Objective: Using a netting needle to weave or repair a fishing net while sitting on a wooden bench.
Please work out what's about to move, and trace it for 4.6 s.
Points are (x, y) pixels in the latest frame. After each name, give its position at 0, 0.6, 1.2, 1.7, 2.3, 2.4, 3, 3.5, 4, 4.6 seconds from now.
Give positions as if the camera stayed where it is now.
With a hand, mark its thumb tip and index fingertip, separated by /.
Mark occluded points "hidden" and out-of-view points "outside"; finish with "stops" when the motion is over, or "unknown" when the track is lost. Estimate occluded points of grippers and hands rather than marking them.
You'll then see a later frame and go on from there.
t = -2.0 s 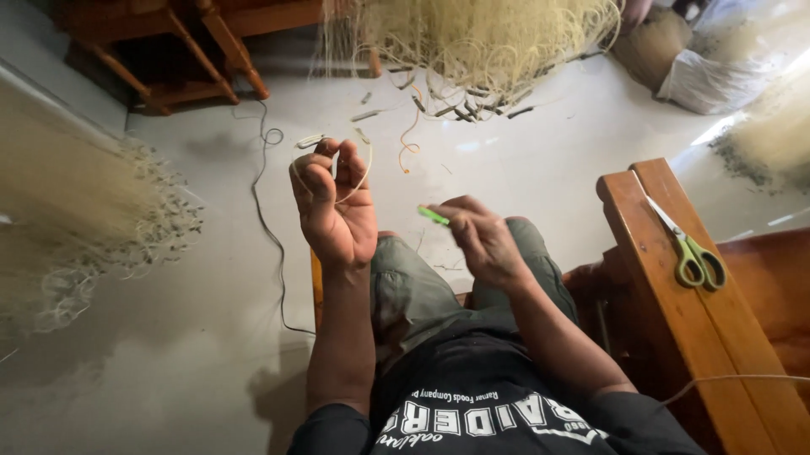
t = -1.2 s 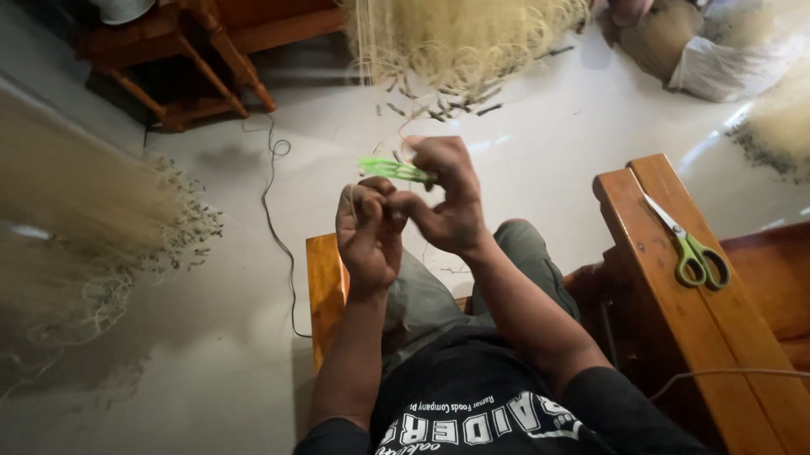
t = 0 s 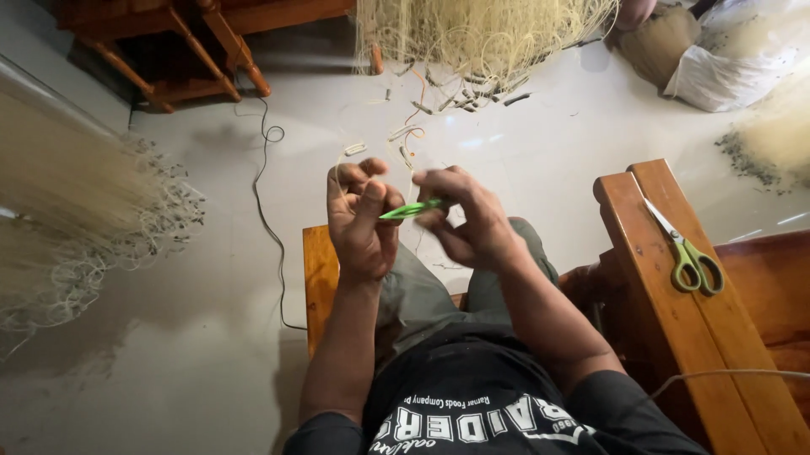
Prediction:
green netting needle: (418, 209) (459, 198) (426, 264) (456, 272) (414, 237) (443, 176) (380, 202) (451, 194) (416, 265) (412, 212)
fishing net's pale weighted edge cord: (359, 177) (329, 177) (348, 180) (345, 178) (324, 189) (321, 187) (340, 180) (325, 173) (348, 176) (312, 176)
left hand: (370, 183)/(356, 179) (344, 187)/(324, 184) (350, 194)/(346, 187) (351, 198)/(350, 203) (328, 194)/(321, 201) (314, 185)/(319, 199) (351, 185)/(347, 191) (338, 179)/(324, 185) (359, 180)/(360, 170) (301, 189)/(310, 180)
right hand: (417, 213)/(413, 191) (449, 220)/(454, 192) (417, 265)/(407, 259) (434, 269)/(425, 270) (434, 245)/(403, 218) (417, 187)/(403, 170) (384, 216)/(375, 196) (444, 217)/(442, 198) (394, 267)/(383, 264) (394, 220)/(384, 217)

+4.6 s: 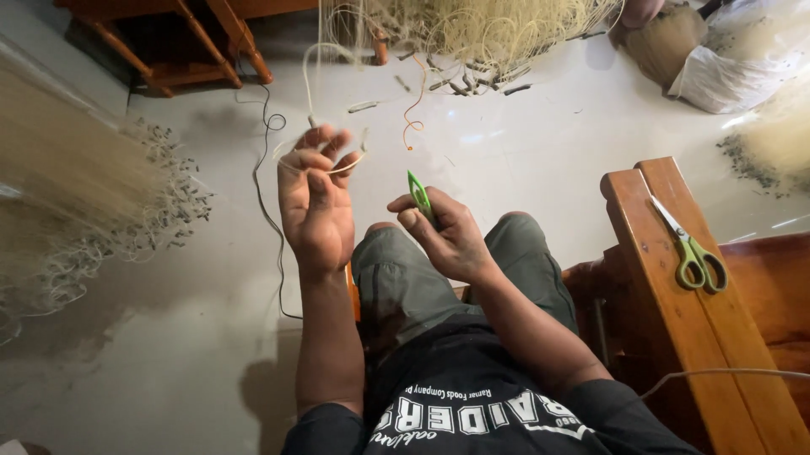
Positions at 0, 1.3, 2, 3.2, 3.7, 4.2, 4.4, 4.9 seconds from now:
green netting needle: (421, 202) (432, 170) (477, 212) (423, 278) (430, 353) (500, 105) (492, 80) (458, 181)
fishing net's pale weighted edge cord: (324, 162) (328, 176) (355, 160) (384, 170) (356, 158) (365, 163) (369, 165) (373, 167)
left hand: (314, 175)/(321, 166) (348, 206)/(319, 185) (369, 173)/(371, 171) (409, 190)/(394, 168) (409, 186)/(365, 163) (374, 166)/(377, 172) (375, 168)/(385, 181) (384, 172)/(389, 175)
right hand: (404, 210)/(393, 207) (426, 147)/(394, 177) (492, 203)/(444, 200) (415, 282)/(408, 303) (426, 366)/(417, 339) (478, 116)/(417, 138) (463, 99)/(418, 122) (432, 204)/(404, 212)

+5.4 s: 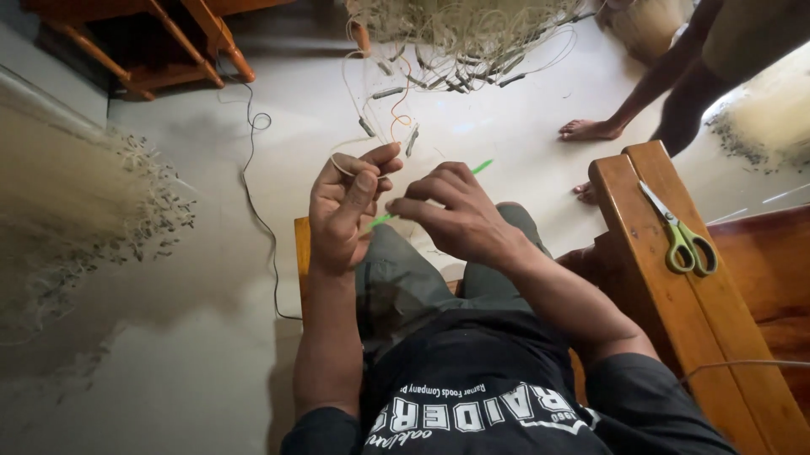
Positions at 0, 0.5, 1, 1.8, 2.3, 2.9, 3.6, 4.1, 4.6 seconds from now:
green netting needle: (430, 195) (410, 239) (381, 380) (452, 228) (447, 244) (428, 246) (462, 135) (408, 156) (582, 215)
fishing net's pale weighted edge cord: (358, 168) (350, 163) (350, 156) (333, 154) (345, 158) (341, 158) (340, 159) (355, 160) (352, 155)
left hand: (370, 176)/(373, 175) (365, 175)/(368, 172) (378, 170)/(365, 166) (366, 158)/(354, 159) (380, 165)/(362, 161) (387, 167)/(361, 159) (347, 160)/(354, 158) (366, 167)/(376, 162) (366, 156)/(375, 157)
right hand: (405, 207)/(391, 210) (399, 276)/(395, 283) (378, 414)/(383, 414) (435, 247)/(434, 212) (403, 240)/(384, 214) (393, 253)/(375, 222) (410, 150)/(411, 144) (380, 188)/(381, 155) (564, 238)/(553, 226)

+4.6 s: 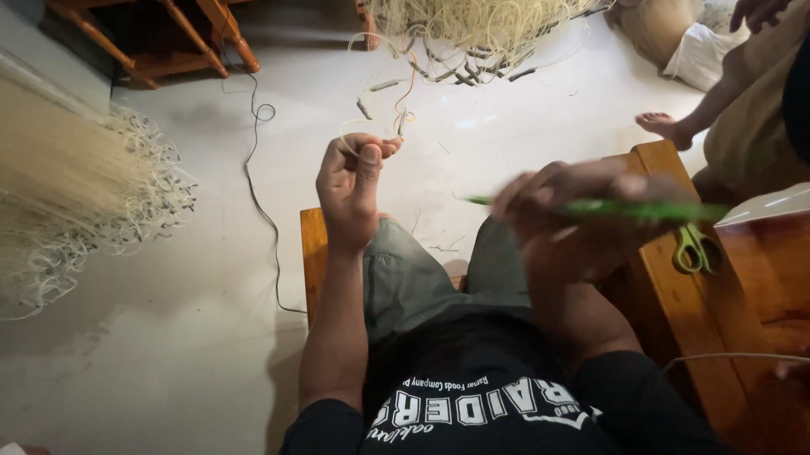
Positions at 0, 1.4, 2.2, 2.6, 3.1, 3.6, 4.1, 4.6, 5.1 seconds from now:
green netting needle: (595, 207) (427, 217) (424, 161) (357, 371) (494, 132) (485, 92) (460, 108) (454, 102) (359, 341)
fishing net's pale weighted edge cord: (361, 147) (367, 155) (384, 153) (381, 151) (363, 147) (373, 150) (371, 153) (364, 159) (379, 146)
left hand: (375, 147)/(383, 149) (390, 170)/(377, 140) (415, 187)/(402, 132) (410, 169)/(380, 122) (385, 157)/(379, 153) (404, 163)/(400, 160) (407, 166)/(402, 155) (400, 180)/(393, 175) (402, 162)/(387, 164)
right hand: (575, 230)/(566, 218) (432, 222)/(407, 188) (390, 187)/(383, 177) (346, 384)/(321, 388) (443, 141)/(429, 137) (417, 108)/(428, 109) (401, 146)/(396, 118) (413, 122)/(414, 130) (360, 372)/(339, 366)

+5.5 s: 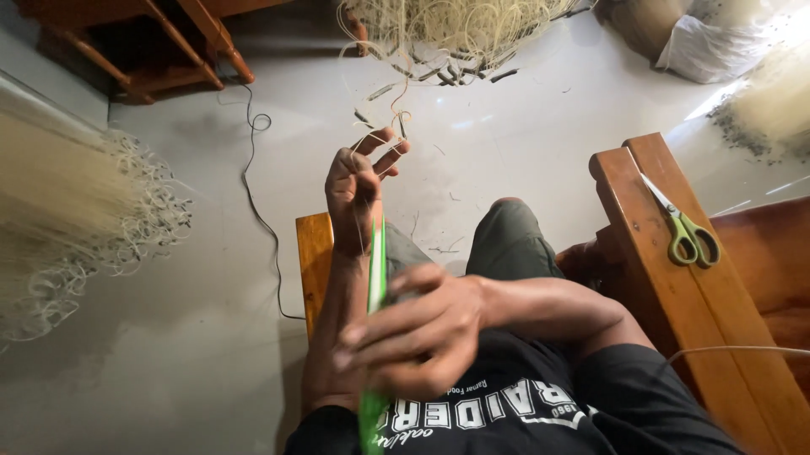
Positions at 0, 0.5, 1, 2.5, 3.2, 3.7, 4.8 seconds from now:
green netting needle: (375, 335) (532, 201) (427, 160) (443, 219) (604, 174) (431, 154) (534, 169)
fishing net's pale weighted edge cord: (373, 147) (366, 151) (366, 162) (335, 147) (329, 149) (362, 162) (350, 148)
left hand: (372, 173)/(368, 179) (344, 166)/(365, 149) (368, 188)/(363, 175) (298, 164)/(322, 162) (272, 161)/(308, 161) (334, 200)/(356, 172) (324, 159)/(346, 159)
right hand: (392, 365)/(385, 374) (526, 212)/(515, 195) (440, 164)/(430, 153) (439, 232)/(437, 208) (647, 160)/(593, 150) (435, 152)/(434, 137) (450, 177)/(434, 162)

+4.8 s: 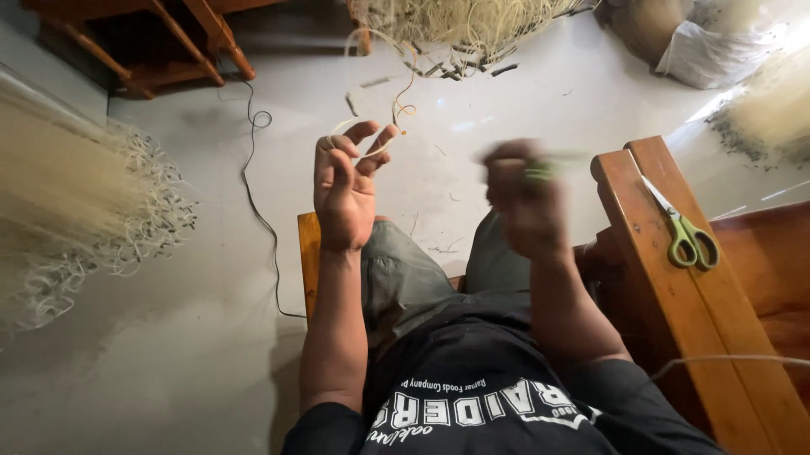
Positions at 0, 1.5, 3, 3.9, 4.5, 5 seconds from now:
green netting needle: (542, 169) (396, 319) (544, 211) (367, 160) (543, 154) (484, 234)
fishing net's pale weighted edge cord: (358, 147) (379, 161) (349, 154) (362, 148) (329, 140) (341, 145)
left hand: (332, 156)/(353, 157) (386, 169)/(375, 168) (339, 152)/(353, 159) (369, 160)/(376, 162) (323, 143)/(342, 152) (339, 147)/(354, 158)
right hand: (458, 176)/(442, 161) (401, 320)/(393, 311) (485, 240)/(469, 198) (374, 168)/(366, 141) (555, 186)/(535, 167) (477, 249)/(476, 266)

